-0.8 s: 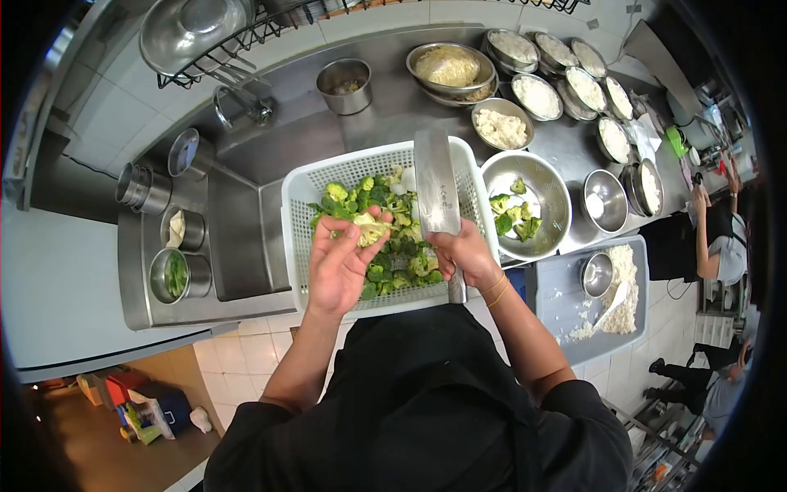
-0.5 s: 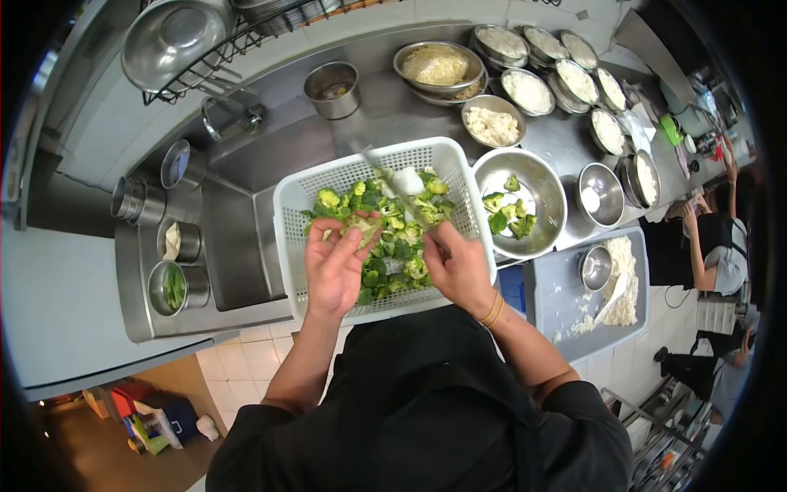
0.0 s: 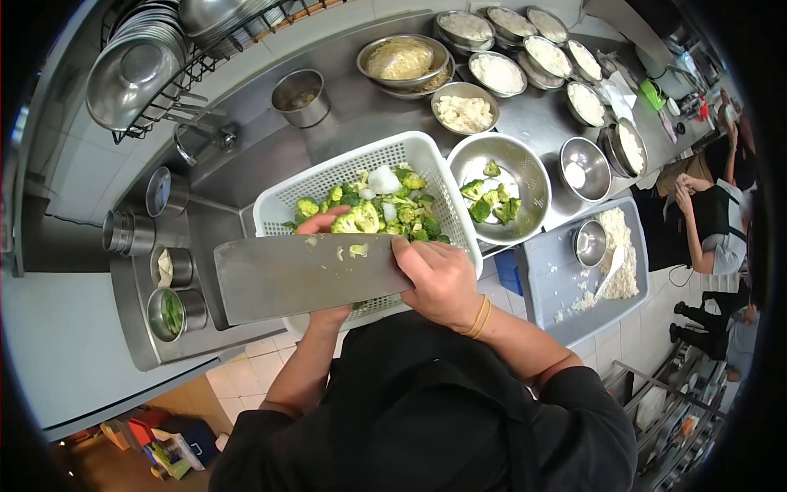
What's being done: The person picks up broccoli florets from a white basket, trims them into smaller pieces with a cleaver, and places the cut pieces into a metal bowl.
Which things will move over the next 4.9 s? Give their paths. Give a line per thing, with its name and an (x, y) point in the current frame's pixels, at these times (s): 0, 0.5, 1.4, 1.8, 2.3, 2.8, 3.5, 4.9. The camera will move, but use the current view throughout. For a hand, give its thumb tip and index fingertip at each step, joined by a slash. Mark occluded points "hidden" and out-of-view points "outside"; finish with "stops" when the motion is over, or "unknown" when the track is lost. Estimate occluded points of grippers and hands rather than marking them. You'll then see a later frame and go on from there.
steel cleaver: (317, 276) (317, 303) (349, 231) (309, 322) (360, 209) (305, 322) (331, 274) (344, 185)
large pale broccoli floret: (357, 221) (349, 233) (331, 251) (335, 248) (329, 246) (334, 243) (329, 238) (325, 252)
left hand: (366, 254)/(329, 209) (339, 250)/(317, 224) (333, 264)/(316, 223) (339, 264)/(314, 223) (335, 268)/(307, 228) (328, 257)/(308, 219) (340, 277)/(309, 241) (325, 251)/(325, 227)
right hand: (407, 271)/(395, 242) (403, 270)/(388, 246) (401, 253)/(401, 241) (389, 281)/(379, 264) (413, 245)/(413, 233) (391, 281)/(378, 262) (414, 267)/(401, 245) (379, 239)/(389, 233)

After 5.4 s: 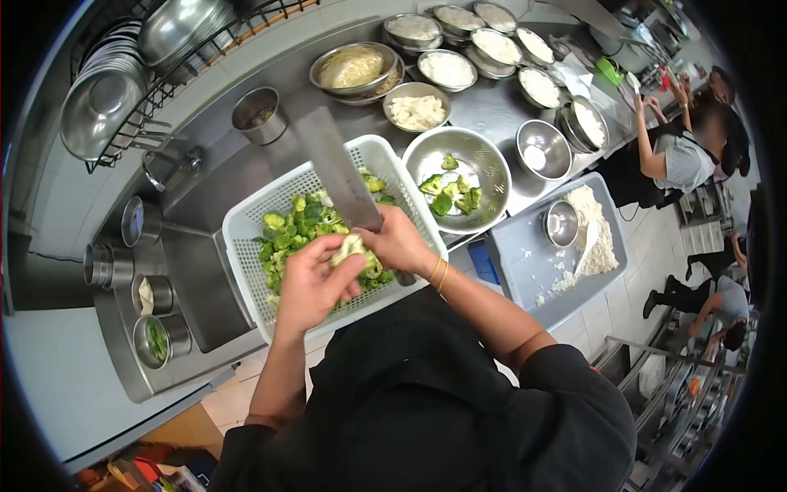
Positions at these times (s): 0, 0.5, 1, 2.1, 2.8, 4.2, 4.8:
steel cleaver: (341, 175) (379, 192) (367, 189) (316, 237) (294, 231) (476, 164) (375, 187)
small broccoli floret: hidden hidden (335, 234) (310, 254) (313, 240) hidden hidden
left hand: (354, 255)/(352, 241) (340, 208)/(343, 201) (335, 242)/(329, 225) (322, 259)/(311, 242) (322, 250)/(306, 243) (391, 226)/(385, 216) (354, 239)/(348, 220)
right hand: (359, 232)/(357, 219) (378, 231)/(381, 232) (379, 234)/(381, 236) (377, 247)/(378, 239) (345, 270)/(331, 231) (475, 217)/(474, 210) (411, 227)/(412, 220)

